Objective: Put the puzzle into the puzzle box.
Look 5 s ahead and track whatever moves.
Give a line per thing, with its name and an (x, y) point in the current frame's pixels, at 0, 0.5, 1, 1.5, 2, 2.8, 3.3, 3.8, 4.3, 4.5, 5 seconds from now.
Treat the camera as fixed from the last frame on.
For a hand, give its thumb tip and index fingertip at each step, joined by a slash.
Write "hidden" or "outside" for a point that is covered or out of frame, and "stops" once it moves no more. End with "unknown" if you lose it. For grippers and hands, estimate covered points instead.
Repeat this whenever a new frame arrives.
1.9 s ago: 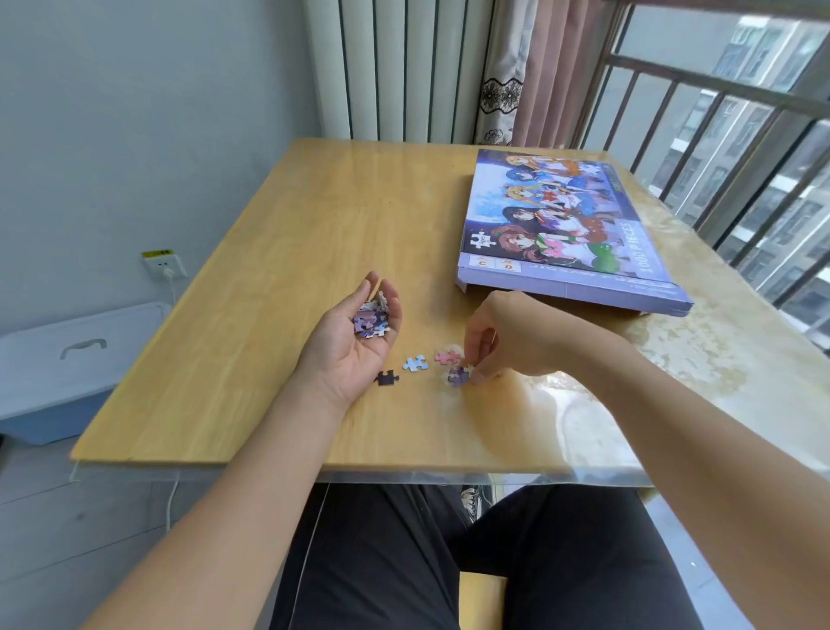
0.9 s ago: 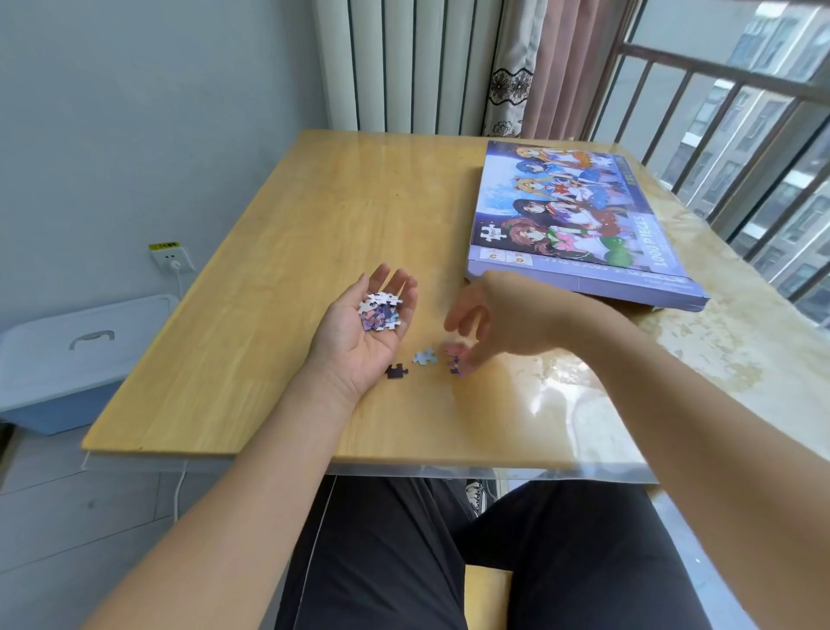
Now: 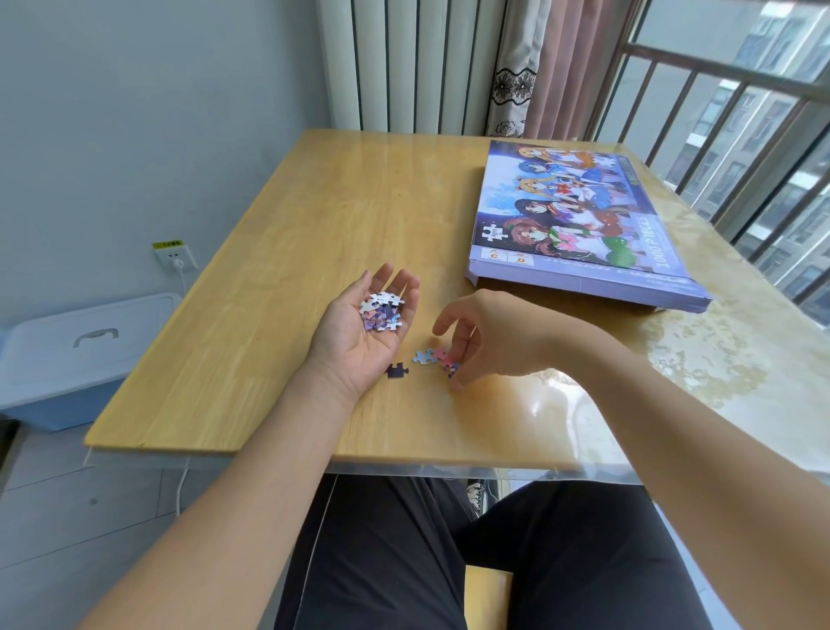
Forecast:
handful of puzzle pieces: (381, 312) (381, 312) (381, 312) (378, 314) (376, 311) (374, 310) (373, 309) (373, 307) (372, 307) (369, 307) (358, 313)
pink puzzle piece: (444, 359) (442, 365) (442, 369) (385, 302) (383, 302) (382, 301) (381, 301) (382, 298) (380, 298) (377, 299) (366, 304)
light blue puzzle piece: (424, 356) (424, 356) (424, 356) (424, 356) (424, 361) (364, 310) (360, 307) (360, 307) (359, 306) (356, 306) (345, 311)
left hand: (377, 273)/(399, 269) (376, 273)/(399, 269) (376, 273)/(399, 270) (370, 282)/(395, 271) (361, 280)/(392, 269) (362, 280)/(390, 269) (362, 276)/(390, 266) (362, 276)/(389, 264) (363, 275)/(389, 264) (359, 275)/(385, 264) (345, 281)/(373, 270)
right hand: (451, 384)/(437, 340) (443, 377)/(446, 363) (440, 379)/(431, 354) (394, 294)/(393, 264) (428, 366)/(428, 350) (398, 332)/(404, 320) (398, 380)/(400, 367) (393, 383)/(401, 362) (396, 382)/(394, 370) (382, 385)/(395, 371) (391, 379)/(389, 370)

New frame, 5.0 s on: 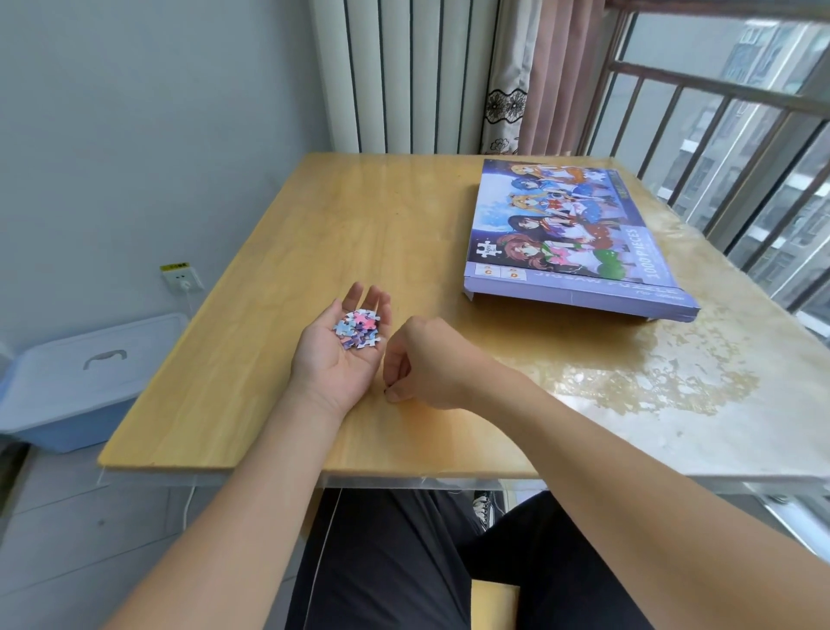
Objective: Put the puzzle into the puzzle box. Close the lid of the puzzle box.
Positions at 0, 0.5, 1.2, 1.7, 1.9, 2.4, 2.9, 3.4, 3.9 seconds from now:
purple puzzle box: (567, 235) (567, 235) (582, 185) (589, 134) (594, 119) (629, 62) (598, 102) (575, 121) (582, 122)
handful of puzzle pieces: (358, 330) (408, 330) (552, 233) hidden hidden hidden hidden hidden hidden
pink puzzle piece: (366, 321) (415, 321) hidden hidden hidden hidden hidden hidden hidden
light blue puzzle piece: (345, 329) (397, 327) hidden hidden hidden hidden hidden hidden hidden
black puzzle piece: (386, 390) (417, 333) hidden hidden hidden hidden hidden hidden hidden
left hand: (345, 299)/(371, 288) (392, 300)/(418, 289) (556, 204)/(571, 196) (523, 126)/(546, 99) (525, 101)/(540, 78) outside outside outside outside
right hand: (391, 393)/(388, 384) (424, 306)/(436, 297) (648, 163)/(632, 181) (683, 78)/(664, 107) (697, 52)/(679, 89) outside outside outside outside

